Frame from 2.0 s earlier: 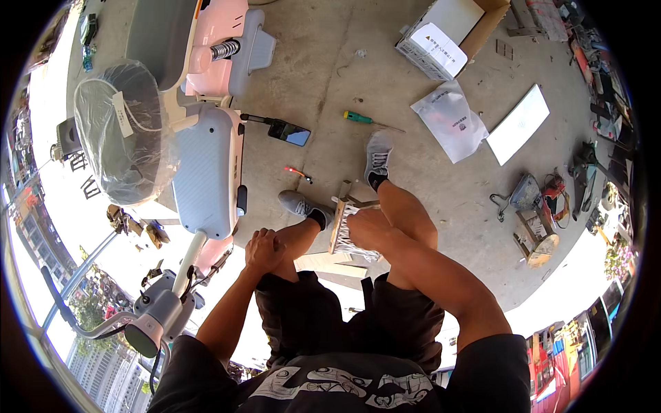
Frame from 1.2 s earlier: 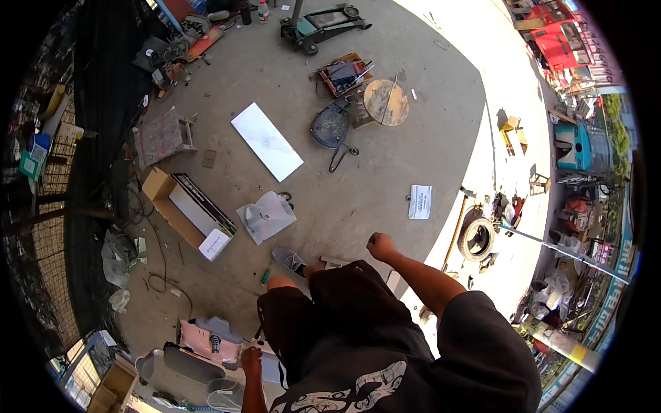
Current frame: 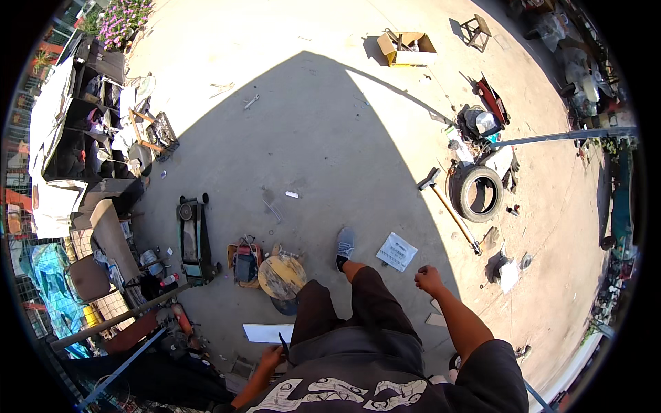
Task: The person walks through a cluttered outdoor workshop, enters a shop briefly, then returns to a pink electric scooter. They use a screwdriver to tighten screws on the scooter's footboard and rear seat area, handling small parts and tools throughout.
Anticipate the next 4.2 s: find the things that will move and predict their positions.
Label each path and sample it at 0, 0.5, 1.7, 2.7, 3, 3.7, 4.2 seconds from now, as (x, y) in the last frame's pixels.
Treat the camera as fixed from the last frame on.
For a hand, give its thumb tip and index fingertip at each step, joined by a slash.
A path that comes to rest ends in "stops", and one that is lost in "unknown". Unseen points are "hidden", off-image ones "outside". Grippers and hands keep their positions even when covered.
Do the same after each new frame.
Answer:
small silver bolt: hidden hidden (368, 103) (356, 107) (351, 109) hidden hidden
small bluish metal nut: hidden hidden (355, 106) (355, 106) (355, 106) (361, 115) (360, 134)
left hand: (281, 347)/(284, 348) (275, 222)/(277, 225) (372, 121)/(369, 125) (351, 110)/(354, 116) (339, 114)/(347, 113) (346, 113)/(350, 112) (347, 109)/(351, 109)
right hand: (417, 276)/(419, 274) (424, 173)/(426, 175) (372, 115)/(374, 113) (356, 105)/(356, 105) (346, 107)/(343, 104) (360, 114)/(363, 113) (359, 134)/(361, 134)

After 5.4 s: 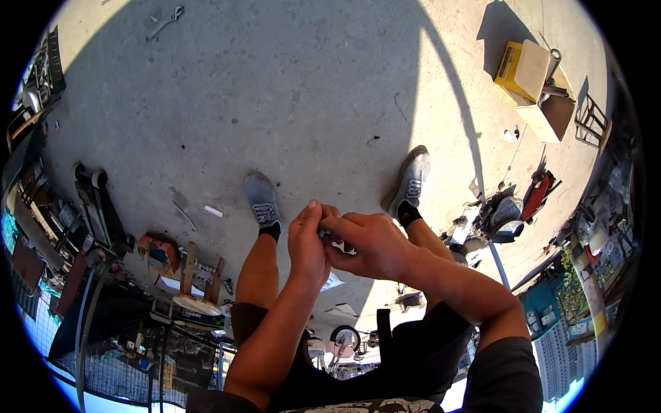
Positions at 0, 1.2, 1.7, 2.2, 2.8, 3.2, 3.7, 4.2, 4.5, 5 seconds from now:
left hand: (314, 201)/(329, 218) (323, 229)/(327, 255) (215, 318)/(230, 338) (185, 349)/(197, 361) (156, 364)/(170, 376) (89, 370)/(104, 383) unknown
right hand: (330, 249)/(328, 231) (385, 150)/(388, 152) unknown

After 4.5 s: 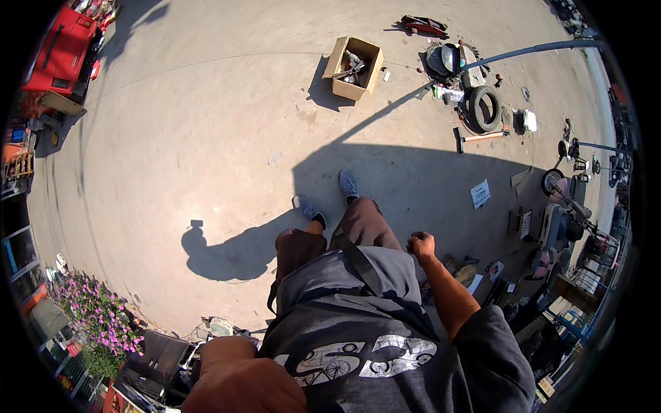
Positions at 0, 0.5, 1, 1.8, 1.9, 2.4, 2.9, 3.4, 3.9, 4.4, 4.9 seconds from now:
left hand: outside outside (93, 373)/(112, 372) (16, 232)/(26, 226) unknown
right hand: (412, 238)/(411, 235) (400, 230)/(399, 227) (376, 193)/(375, 191) (213, 94)/(215, 94) (200, 98)/(201, 99) (132, 124)/(135, 122) (79, 129)/(81, 127) (66, 154)/(65, 155) (56, 150)/(58, 151) (44, 168)/(43, 168) (39, 174)/(38, 173)

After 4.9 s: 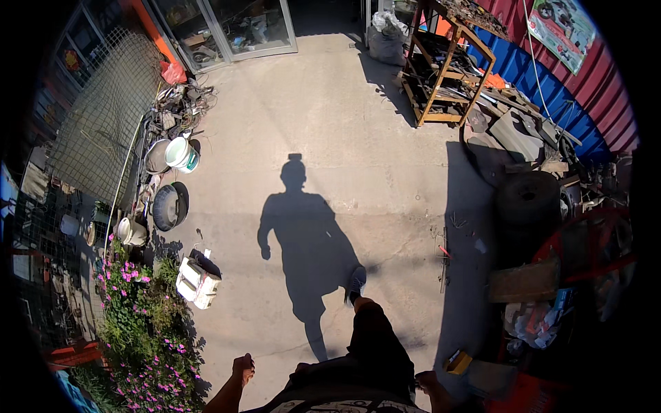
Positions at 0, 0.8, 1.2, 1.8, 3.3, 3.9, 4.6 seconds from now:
left hand: (250, 352)/(251, 363) (236, 129)/(233, 141) (258, 104)/(255, 103) (275, 51)/(275, 49) (277, 8)/(283, 6) (301, 14)/(308, 12) outside
right hand: (415, 373)/(419, 378) (389, 173)/(391, 174) (386, 118)/(388, 114) (369, 47)/(369, 47) (283, 1)/outside outside (219, 4)/(219, 5)

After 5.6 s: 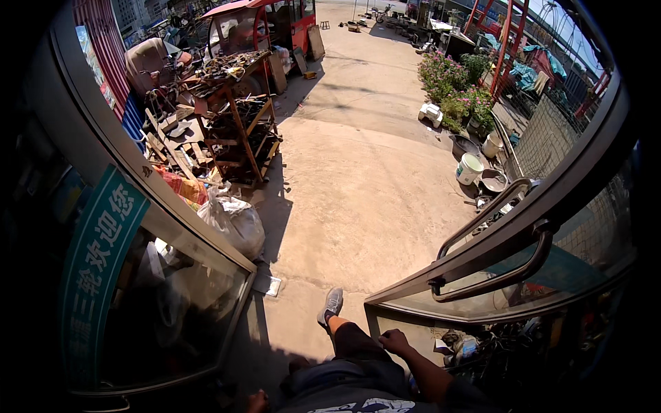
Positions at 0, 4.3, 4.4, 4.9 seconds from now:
left hand: (261, 383)/(267, 394) (380, 2)/outside (379, 6)/(379, 4) (361, 59)/(361, 61)

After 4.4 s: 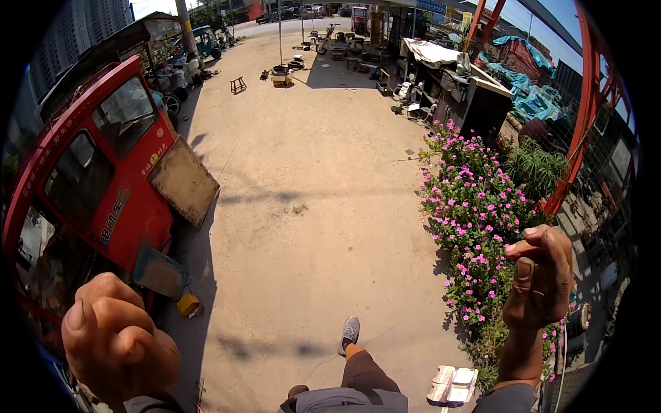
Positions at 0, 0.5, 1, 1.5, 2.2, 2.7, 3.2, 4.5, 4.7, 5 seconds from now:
left hand: (146, 325)/(129, 293) (281, 321)/(284, 325) (287, 210)/(291, 214) (305, 169)/(307, 171) (297, 127)/(297, 128) (308, 105)/(309, 105) (307, 93)/(308, 94) (313, 73)/(314, 74) (314, 64)/(314, 66) (321, 54)/(322, 55)
right hand: (537, 280)/(549, 258) (410, 268)/(411, 267) (415, 229)/(414, 230) (406, 159)/(405, 159) (372, 120)/(373, 120) (372, 98)/(371, 98) (363, 83)/(362, 83) (357, 64)/(357, 64) (355, 64)/(354, 63) (355, 58)/(355, 57)

